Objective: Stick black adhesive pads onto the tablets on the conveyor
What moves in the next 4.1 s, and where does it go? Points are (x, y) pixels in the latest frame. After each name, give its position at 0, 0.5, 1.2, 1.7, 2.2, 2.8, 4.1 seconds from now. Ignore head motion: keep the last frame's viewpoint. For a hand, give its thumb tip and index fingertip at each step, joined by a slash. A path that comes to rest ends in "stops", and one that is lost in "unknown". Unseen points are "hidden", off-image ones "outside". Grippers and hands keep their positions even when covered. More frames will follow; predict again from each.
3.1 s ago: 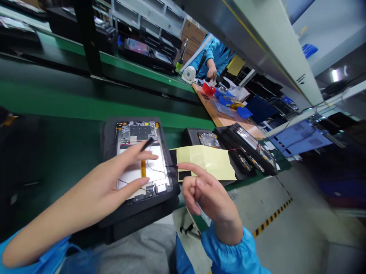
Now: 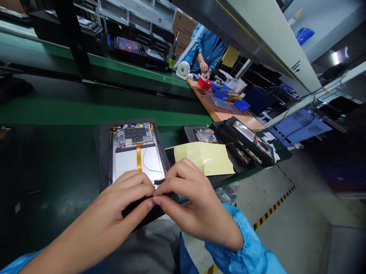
black adhesive pad: (167, 191) (194, 192) (181, 152) (175, 156) (167, 156) (157, 157) (157, 155)
left hand: (156, 195)/(155, 207) (152, 190)/(148, 200) (164, 150)/(172, 151) (163, 145)/(170, 143) (157, 144)/(165, 143) (155, 142)/(164, 141) (157, 141)/(161, 141)
right hand: (153, 195)/(154, 200) (198, 189)/(192, 195) (167, 177)/(180, 154) (168, 180)/(173, 155) (167, 156)/(168, 155) (163, 154)/(160, 157) (150, 162)/(162, 154)

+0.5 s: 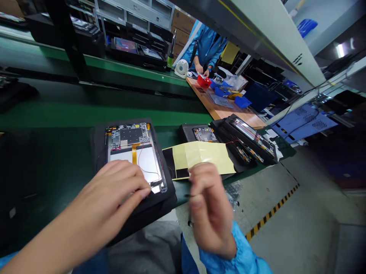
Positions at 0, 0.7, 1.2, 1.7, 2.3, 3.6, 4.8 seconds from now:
black adhesive pad: (188, 196) (178, 152) (171, 156) (163, 157) (153, 158) (153, 156) (162, 162)
left hand: (146, 193)/(142, 204) (160, 150)/(169, 151) (159, 145)/(167, 143) (154, 144)/(162, 143) (152, 142)/(161, 141) (154, 142)/(158, 142) (155, 144)/(164, 137)
right hand: (192, 192)/(186, 199) (164, 178)/(176, 154) (165, 181)/(169, 155) (162, 157)/(164, 156) (158, 155)/(157, 157) (146, 163)/(158, 155) (163, 179)/(158, 181)

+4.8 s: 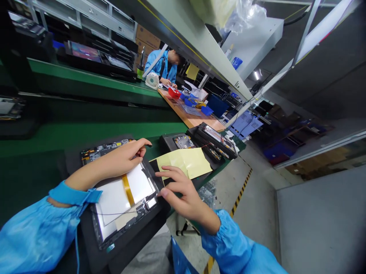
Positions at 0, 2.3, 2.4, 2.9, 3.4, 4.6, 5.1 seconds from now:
opened tablet on black foam tray: (120, 190) (122, 79) (120, 90) stops
black adhesive pad: hidden (66, 119) (72, 119) (128, 147) (174, 171) (164, 159) (153, 166)
left hand: (142, 158)/(149, 150) (62, 122)/(65, 122) (72, 120)/(76, 121) (132, 167)/(134, 159) (151, 193)/(154, 173) (148, 179)/(146, 184) (147, 180)/(144, 185)
right hand: (158, 190)/(152, 194) (104, 81)/(109, 83) (89, 94)/(93, 95) (140, 157)/(137, 167) (163, 196)/(173, 175) (168, 171)/(164, 158) (161, 177)/(155, 171)

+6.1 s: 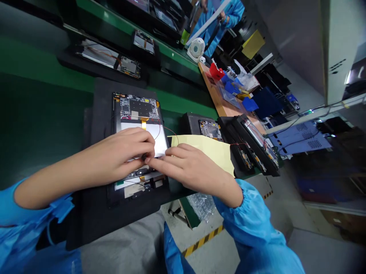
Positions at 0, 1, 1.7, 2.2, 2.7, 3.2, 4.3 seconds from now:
black adhesive pad: (155, 144) (142, 136) (152, 121) (190, 147) (184, 173) (178, 161) (168, 155)
left hand: (147, 156)/(147, 163) (151, 154)/(150, 162) (154, 156)/(151, 163) (165, 152)/(160, 157) (167, 152)/(158, 156) (170, 156)/(168, 155) (167, 156)/(166, 157)
right hand: (168, 164)/(147, 161) (165, 163)/(139, 134) (158, 168)/(152, 121) (194, 169)/(191, 151) (190, 181)/(180, 171) (181, 163)/(179, 163) (167, 160)/(169, 163)

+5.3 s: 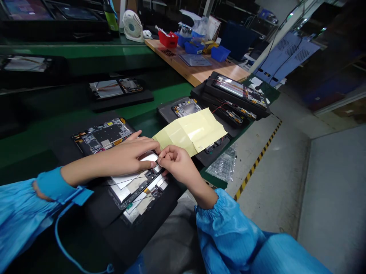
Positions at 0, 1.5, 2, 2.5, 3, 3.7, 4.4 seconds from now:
left hand: (155, 164)/(156, 159) (159, 153)/(152, 159) (158, 152)/(152, 158) (154, 153)/(153, 156) (157, 151)/(154, 156) (159, 154)/(156, 158) (156, 153)/(156, 158)
right hand: (156, 162)/(162, 155) (163, 161)/(163, 165) (163, 162)/(164, 164) (166, 163)/(168, 163) (157, 160)/(162, 157) (156, 163)/(164, 157) (155, 163)/(162, 158)

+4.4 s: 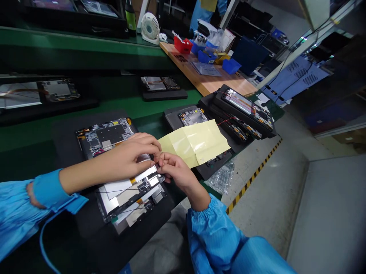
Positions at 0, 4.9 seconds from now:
right hand: (155, 171)/(162, 166) outside

